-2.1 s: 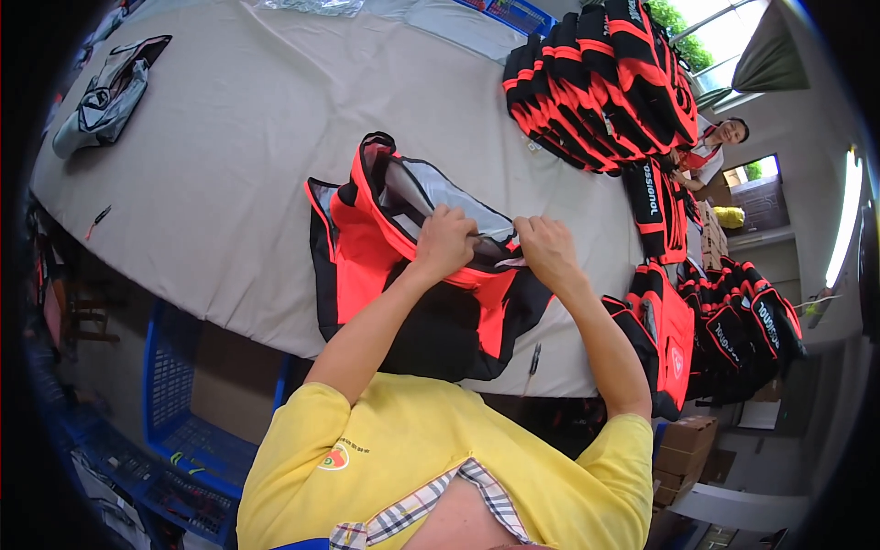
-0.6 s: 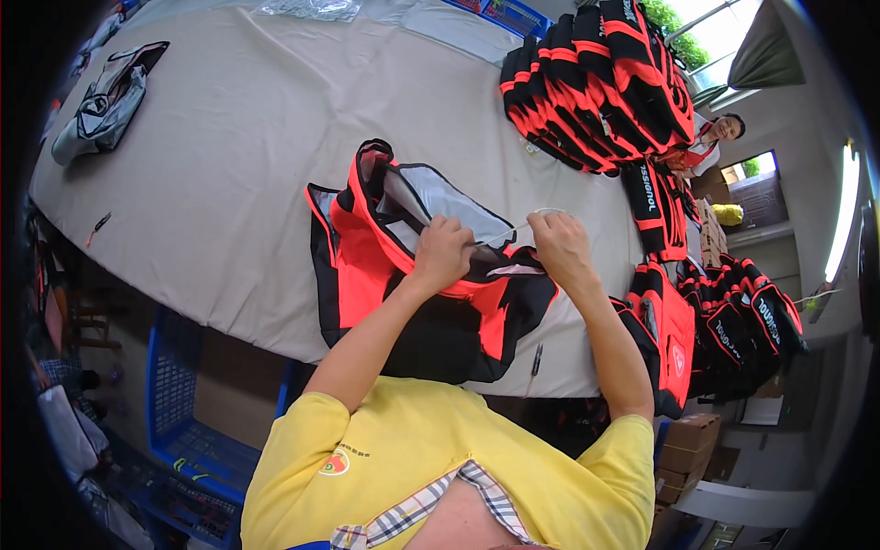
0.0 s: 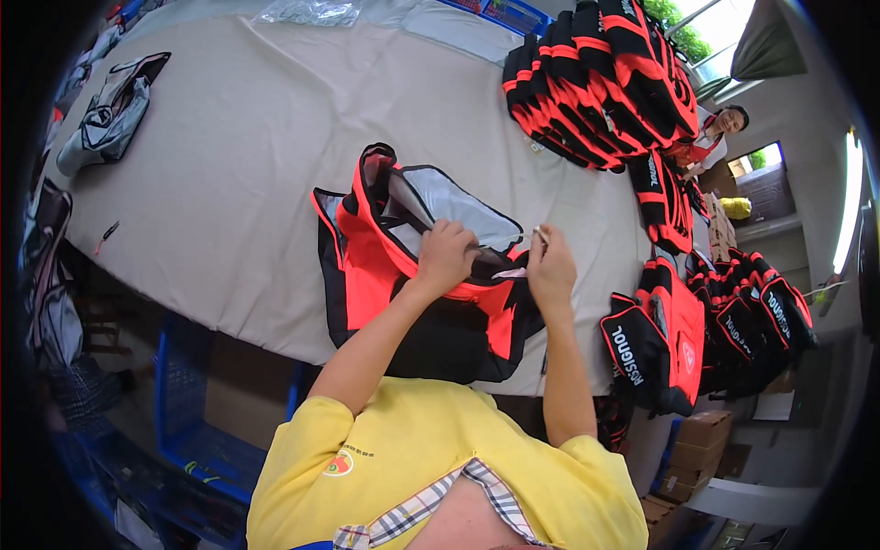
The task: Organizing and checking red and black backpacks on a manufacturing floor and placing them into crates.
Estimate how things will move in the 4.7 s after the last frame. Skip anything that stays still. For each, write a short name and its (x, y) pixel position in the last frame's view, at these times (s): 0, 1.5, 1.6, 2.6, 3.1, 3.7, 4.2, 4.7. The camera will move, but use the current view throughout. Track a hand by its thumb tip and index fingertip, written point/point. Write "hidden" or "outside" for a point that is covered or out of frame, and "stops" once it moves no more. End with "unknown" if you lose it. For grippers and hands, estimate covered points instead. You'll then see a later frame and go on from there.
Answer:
red and black backpack: (424, 286) (444, 290) (443, 289) (440, 292) (429, 282) (428, 268) stops
white cord: (540, 235) (461, 243) (461, 243) (449, 249) (464, 248) hidden hidden hidden
left hand: (475, 255)/(473, 244) (478, 234)/(473, 232) (477, 235)/(472, 232) (466, 251)/(466, 245) (461, 254)/(471, 252) (486, 251)/(488, 242) (498, 260)/(503, 242) (486, 247)/(498, 234)
right hand: (539, 237)/(544, 230) (518, 269)/(522, 262) (518, 269)/(522, 261) (517, 271)/(520, 263) (522, 273)/(522, 266) (535, 259)/(537, 250) stops

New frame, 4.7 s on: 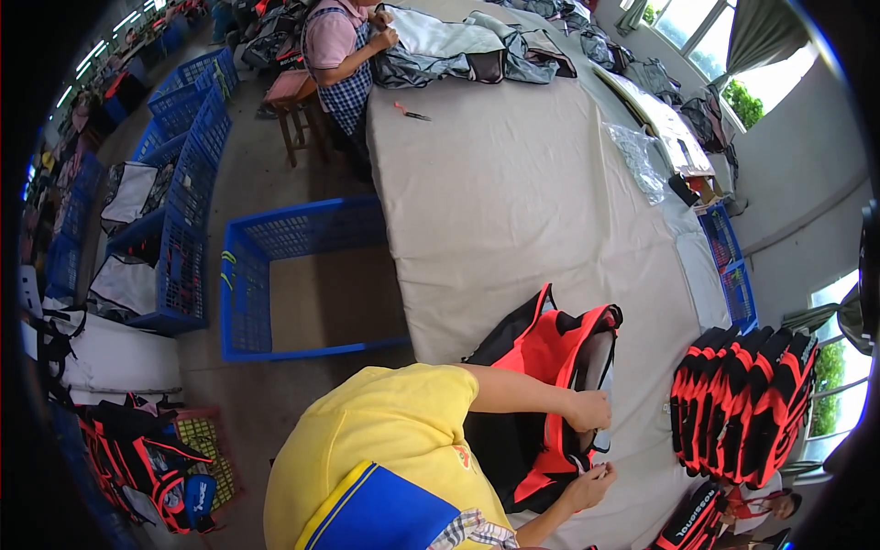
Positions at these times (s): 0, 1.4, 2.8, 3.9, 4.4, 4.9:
red and black backpack: (547, 406) (543, 408) (559, 434) (552, 412) (547, 387) (432, 337)
left hand: (588, 431)/(602, 432) (584, 440)/(586, 434) (570, 395)/(589, 373) (521, 365)/(502, 342) (486, 374)/(492, 361) (354, 374)/(345, 368)
right hand: (605, 468)/(610, 465) (598, 475)/(604, 474) (569, 523)/(578, 526) (560, 501)/(545, 492) (562, 421)/(557, 414) (507, 399)/(520, 378)

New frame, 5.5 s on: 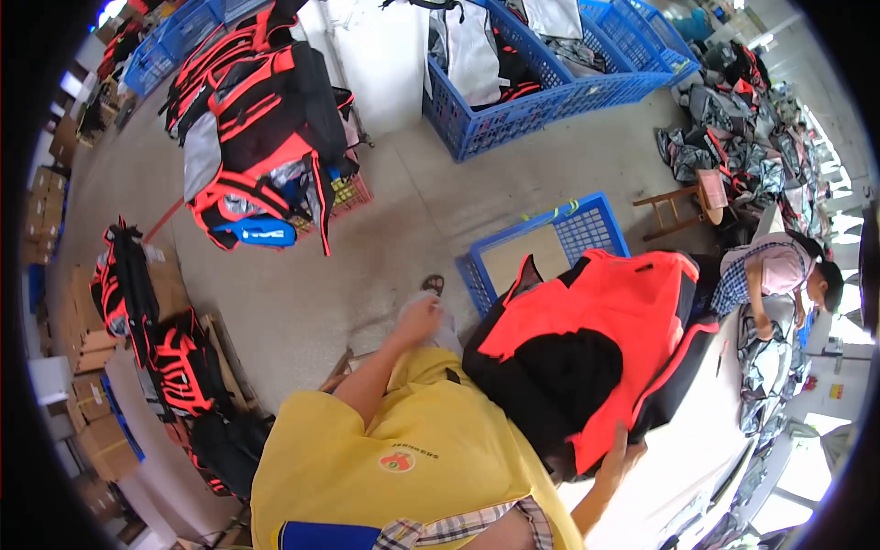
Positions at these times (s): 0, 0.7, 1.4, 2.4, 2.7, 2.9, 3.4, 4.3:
red and black backpack: (591, 357) (547, 169) (615, 105) (618, 98) (625, 111) (642, 121) (648, 149) (650, 152)
silver and white bag lining: (467, 52) (467, 52) (467, 52) (459, 30) (520, 82) (535, 87) (542, 84) (511, 65)
left hand: (434, 311)/(430, 305) (365, 294)/(362, 295) (445, 104)/(438, 113) (484, 43)/(477, 46) (577, 109)/(576, 109) (591, 118)/(590, 119) (587, 115)/(585, 117) (523, 59)/(501, 68)
right hand: (627, 421)/(627, 425) (610, 221)/(606, 234) (657, 150)/(658, 164) (669, 134)/(669, 148) (671, 145)/(666, 154) (682, 160)/(677, 169) (679, 183)/(674, 189) (671, 199)/(665, 205)

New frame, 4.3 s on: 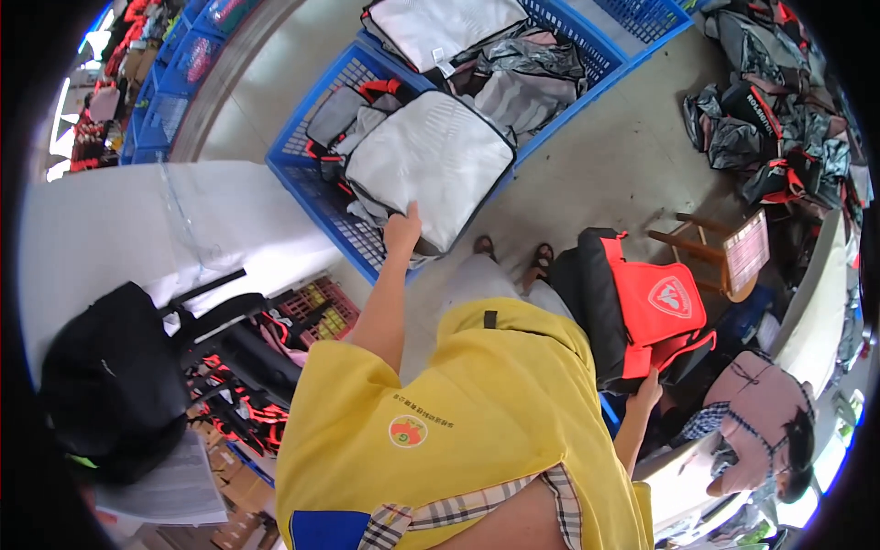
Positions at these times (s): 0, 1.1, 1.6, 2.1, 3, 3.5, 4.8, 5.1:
red and black backpack: (633, 309) (622, 297) (638, 297) (650, 297) (540, 33) (519, 57) stops
silver and white bag lining: (426, 168) (364, 44) outside (462, 102) stops
red and black backpack: (394, 173) (394, 173) (394, 173) (394, 173) (394, 173) (394, 173) (378, 229) (422, 235)
left hand: (419, 203)/(401, 221) outside outside (430, 251)/(433, 254) (398, 309)/(403, 312) (444, 328)/(454, 329) (404, 269)/(409, 276) (427, 267)/(441, 269)
right hand: (652, 366)/(645, 368) (633, 343)/(623, 347) (644, 345)/(636, 347) (676, 340)/(667, 338) (589, 117)/(582, 121) (497, 198)/(503, 201) (434, 228)/(443, 221) (518, 237)/(517, 228)

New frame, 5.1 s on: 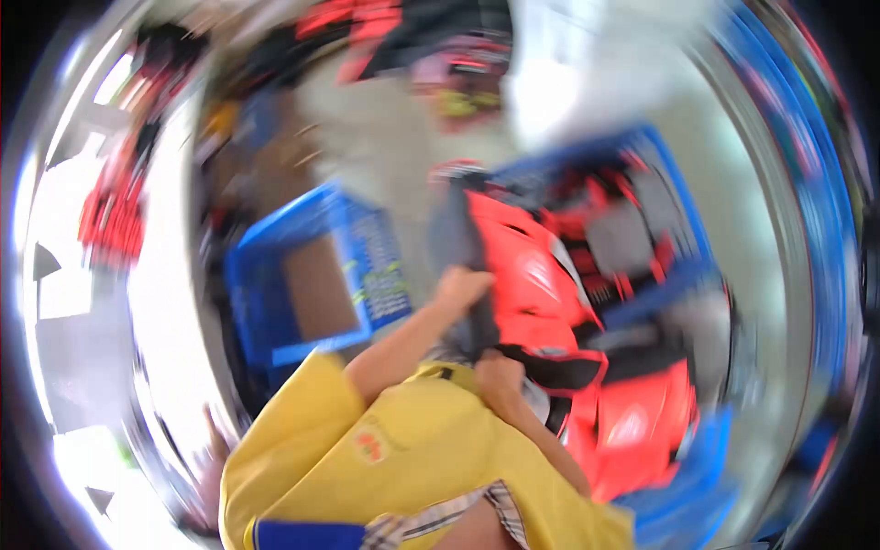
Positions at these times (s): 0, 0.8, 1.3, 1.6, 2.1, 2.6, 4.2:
red and black backpack: (516, 275) (184, 266) (127, 322) (165, 287) stops
red and black backpack: (592, 250) (592, 250) (592, 250) (592, 250) (592, 250) (578, 249) (444, 248)
left hand: (484, 280)/(477, 288) (154, 328)/(153, 327) (132, 305)/(132, 298) (276, 254)/(285, 251) (403, 277)/(405, 274) (489, 242)/(494, 231) (365, 245)/(375, 249)
right hand: (478, 367)/(486, 367) (560, 339)/(565, 335) (488, 324)/(493, 326) (467, 305)/(470, 310) (514, 339)/(509, 342) (548, 295)/(542, 315) (516, 293)/(499, 306)

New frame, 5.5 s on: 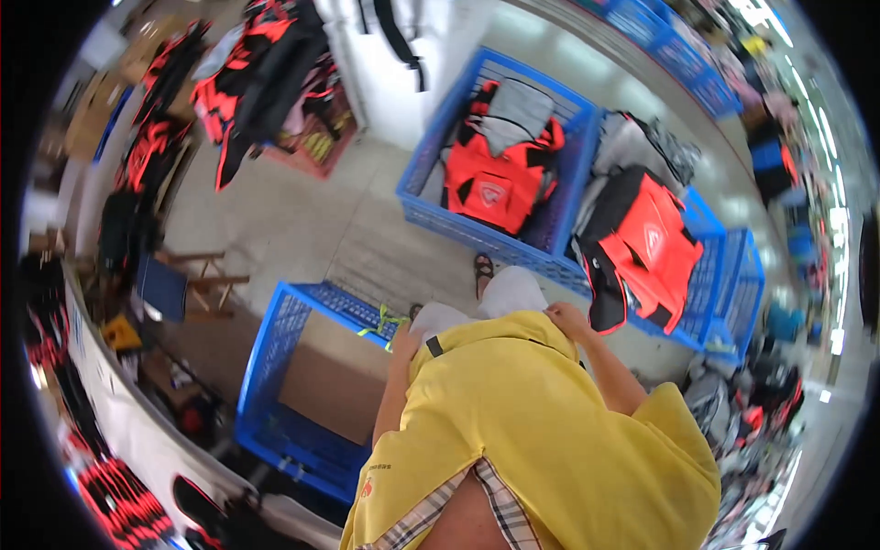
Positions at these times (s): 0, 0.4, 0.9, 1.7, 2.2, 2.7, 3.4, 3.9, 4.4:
red and black backpack: (639, 247) (639, 247) (638, 250) (674, 238) (620, 164) (552, 130) (524, 175) (593, 268) (598, 296)
silver and white bag lining: (588, 206) (588, 206) (588, 206) (588, 206) (588, 206) (588, 206) (588, 206) (631, 250) (664, 201)
left hand: (419, 327)/(409, 321) (392, 272)/(385, 270) (465, 317)/(456, 312) (465, 242)/(452, 245) (495, 171)/(497, 174) (453, 108)/(440, 91) (477, 179)/(451, 166) (551, 353)/(519, 348) (532, 408)/(509, 410)
right hand: (542, 312)/(546, 313) (577, 336)/(572, 342) (633, 287)/(616, 289) (667, 237)/(665, 236) (613, 172)/(615, 160) (580, 179)/(566, 174) (632, 328)/(634, 330) (654, 297)/(652, 303) (717, 198)/(709, 195)

